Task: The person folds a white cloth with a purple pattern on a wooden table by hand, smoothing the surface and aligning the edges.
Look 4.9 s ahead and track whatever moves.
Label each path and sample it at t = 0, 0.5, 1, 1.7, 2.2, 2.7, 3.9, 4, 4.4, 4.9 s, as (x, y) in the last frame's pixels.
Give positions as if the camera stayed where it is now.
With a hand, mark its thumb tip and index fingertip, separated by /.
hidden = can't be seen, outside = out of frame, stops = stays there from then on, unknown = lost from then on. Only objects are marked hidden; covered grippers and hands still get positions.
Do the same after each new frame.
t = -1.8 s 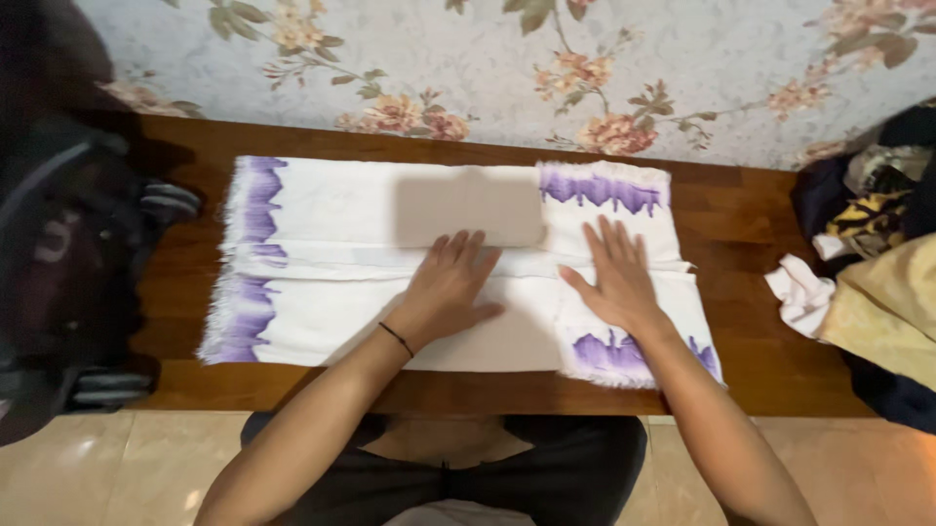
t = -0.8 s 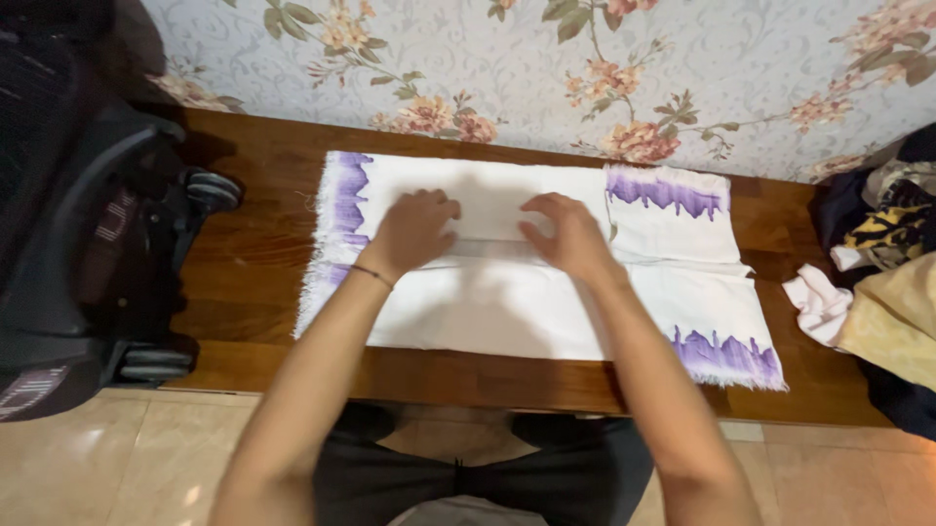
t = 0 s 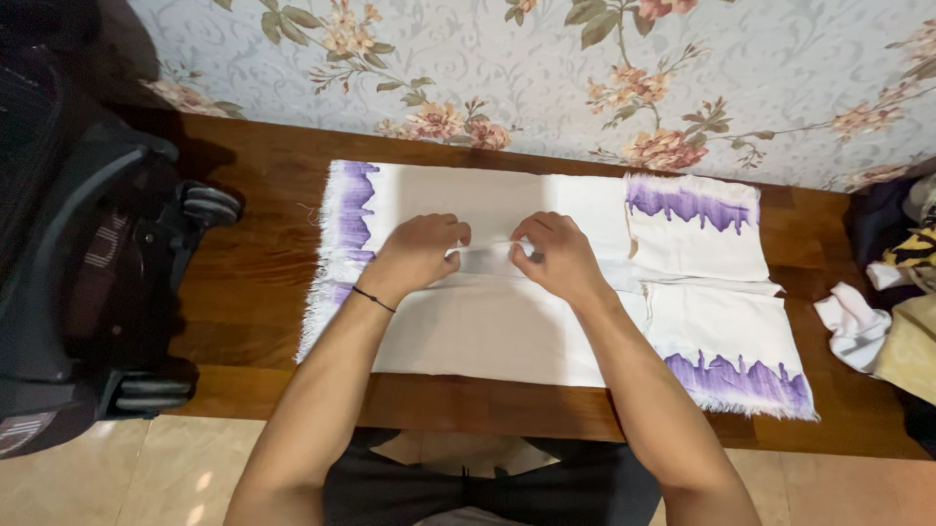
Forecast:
left hand: (452, 253)/(459, 244) (395, 232)/(403, 226) (370, 223)/(372, 215) (446, 220)/(431, 180) (436, 210)/(395, 165) (476, 211)/(458, 168) (446, 223)/(422, 178) (440, 220)/(416, 176) (435, 218)/(410, 175) (454, 197)/(444, 173)
right hand: (514, 249)/(518, 241) (525, 248)/(525, 245) (523, 251)/(520, 249) (515, 242)/(538, 195) (515, 240)/(540, 196) (516, 241)/(541, 196) (518, 238)/(543, 195) (519, 239)/(543, 195) (522, 242)/(544, 200) (525, 232)/(546, 191)

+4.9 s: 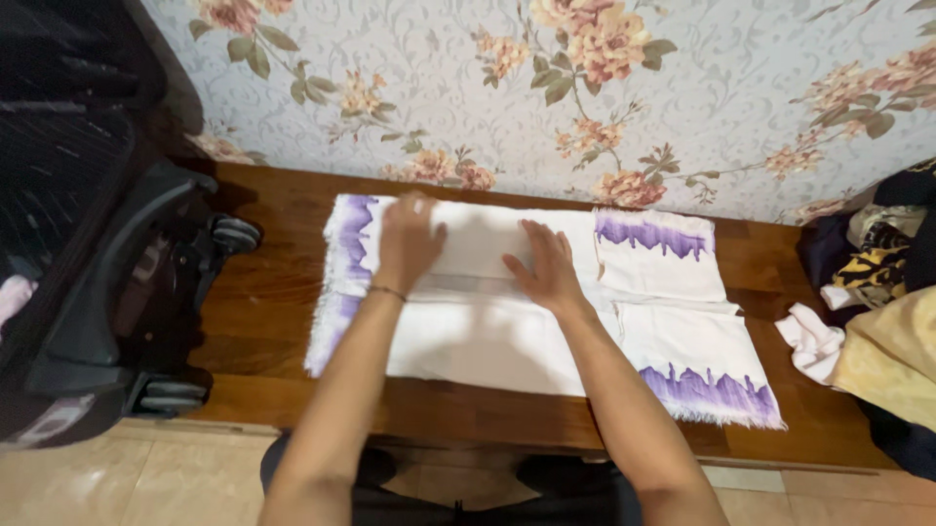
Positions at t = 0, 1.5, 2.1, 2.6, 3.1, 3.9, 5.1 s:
white cloth with purple fringed pattern: (531, 295) (529, 299) (526, 295) (529, 297) (524, 297) (448, 307) (436, 309)
left hand: (444, 232)/(435, 211) (486, 269)/(477, 230) (416, 242)/(390, 208) (495, 312)/(481, 273) (435, 336)/(395, 287) (358, 337)/(326, 274) (532, 300)/(527, 254)
right hand: (507, 262)/(525, 226) (501, 267)/(515, 232) (503, 269)/(522, 233) (488, 309)/(487, 270) (520, 355)/(545, 307) (510, 333)/(513, 291) (533, 287)/(526, 255)

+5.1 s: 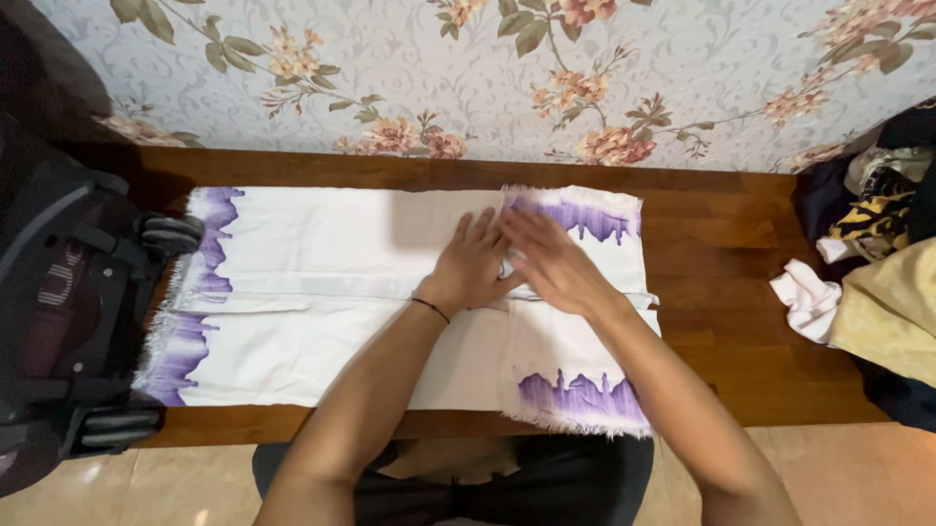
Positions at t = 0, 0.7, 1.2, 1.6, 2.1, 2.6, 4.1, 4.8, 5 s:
white cloth with purple fringed pattern: (412, 292) (411, 292) (400, 292) (405, 291) (425, 279) (441, 281) (452, 281) stops
left hand: (519, 273)/(511, 221) (526, 277)/(508, 219) (541, 280)/(539, 233) (541, 305)/(543, 262) (560, 289)/(564, 247) (464, 238)/(448, 195) (441, 250)/(429, 209) stops
right hand: (518, 262)/(508, 226) (532, 236)/(533, 196) (538, 301)/(551, 248) (544, 347)/(573, 292) (573, 336)/(596, 282) (545, 263)/(562, 213) (479, 248)/(499, 205) stops

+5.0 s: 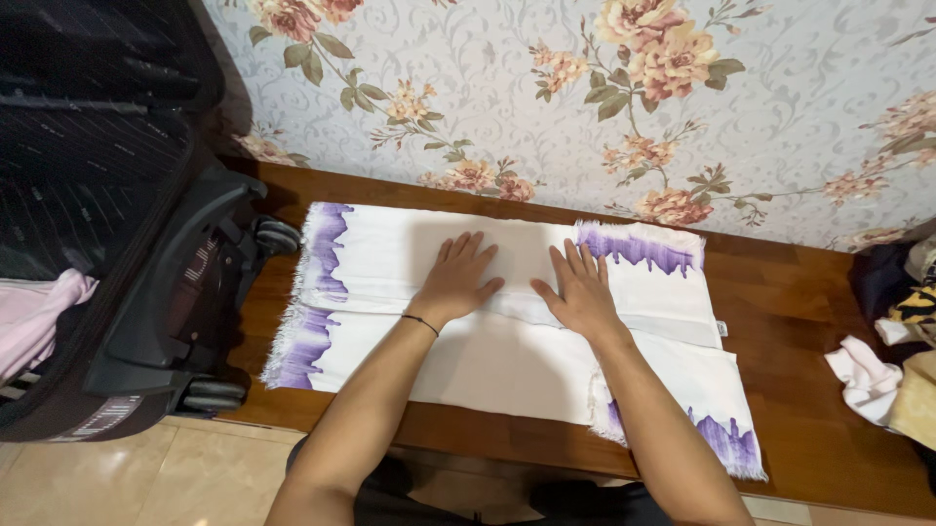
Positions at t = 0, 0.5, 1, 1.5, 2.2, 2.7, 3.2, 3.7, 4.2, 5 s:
white cloth with purple fringed pattern: (505, 311) (504, 311) (506, 308) (530, 310) (557, 310) (559, 312) (560, 305) (558, 301) (550, 301) (559, 305)
left hand: (499, 283)/(492, 247) (495, 278)/(487, 241) (501, 277)/(489, 236) (503, 283)/(492, 242) (485, 285)/(462, 233) (483, 290)/(461, 236) (375, 239)/(360, 237) (367, 255)/(360, 252) (355, 238)/(349, 237) (415, 271)/(402, 265)
right hand: (533, 283)/(555, 249) (536, 283)/(560, 246) (538, 281)/(557, 246) (570, 282)/(588, 248) (595, 288)/(611, 254) (599, 285)/(611, 256) (599, 282)/(611, 252) (595, 275)/(609, 247) (480, 289)/(482, 268) (486, 292)/(488, 282)

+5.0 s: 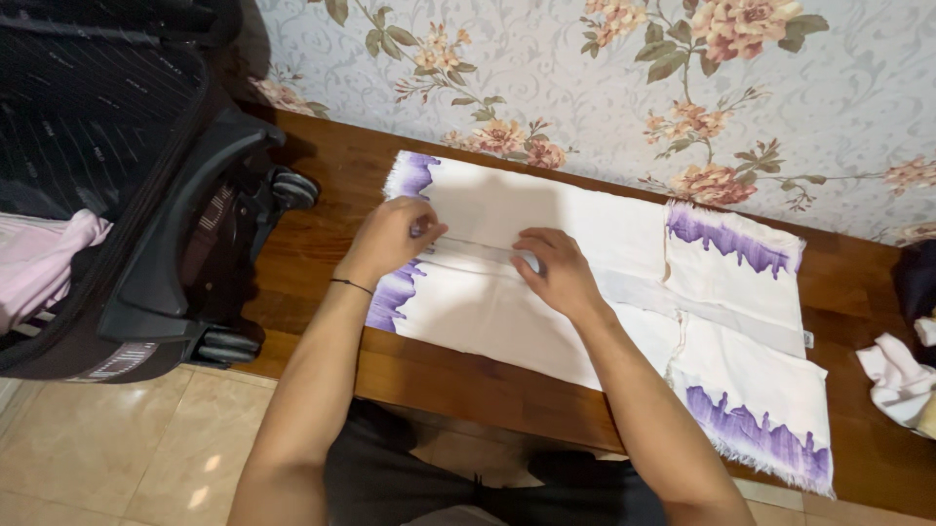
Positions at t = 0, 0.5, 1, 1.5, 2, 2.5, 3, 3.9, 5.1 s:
white cloth with purple fringed pattern: (592, 279) (588, 279) (588, 281) (588, 279) (590, 279) (572, 291) (580, 278) (567, 272) (561, 265)
left hand: (444, 232)/(431, 225) (437, 246)/(429, 238) (421, 234)/(419, 218) (464, 230)/(456, 209) (503, 269)/(489, 219) (501, 260)/(487, 215) (484, 240)/(466, 197) (616, 315)/(606, 262) (661, 358)/(653, 303)
right hand: (516, 260)/(519, 250) (518, 264)/(527, 264) (522, 263)/(528, 262) (521, 265)/(524, 257) (522, 265)/(539, 225) (582, 257)/(601, 219) (585, 249)/(605, 218) (606, 260)/(617, 227) (650, 273)/(663, 243)

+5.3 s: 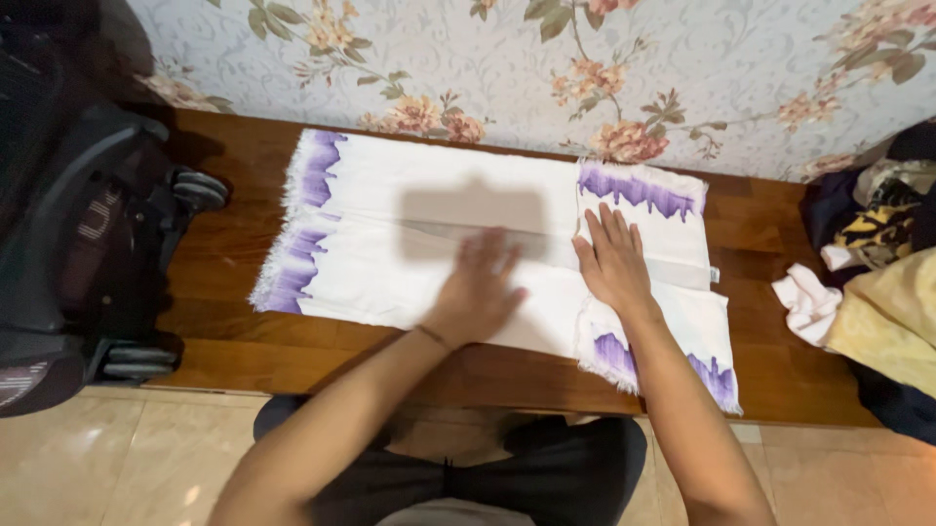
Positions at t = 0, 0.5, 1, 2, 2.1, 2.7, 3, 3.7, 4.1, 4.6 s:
white cloth with purple fringed pattern: (496, 244) (505, 262) (513, 260) (440, 261) (434, 261) (439, 261) (440, 262) (432, 265) (434, 253) (435, 256)
left hand: (524, 292)/(515, 243) (419, 310)/(386, 255) (381, 202)/(354, 171) (486, 216)/(476, 169) (531, 229)/(534, 188) (538, 237)/(537, 200) (538, 246)/(538, 218) (538, 243)/(542, 207) (575, 269)/(575, 227) (569, 286)/(575, 251)
right hand: (579, 241)/(590, 211) (585, 251)/(594, 219) (384, 211)/(390, 172) (552, 214)/(550, 187) (537, 226)/(531, 206) (567, 207)/(576, 171) (536, 220)/(524, 200) (589, 215)/(606, 183) (561, 278)/(567, 237) (611, 307)/(629, 268)

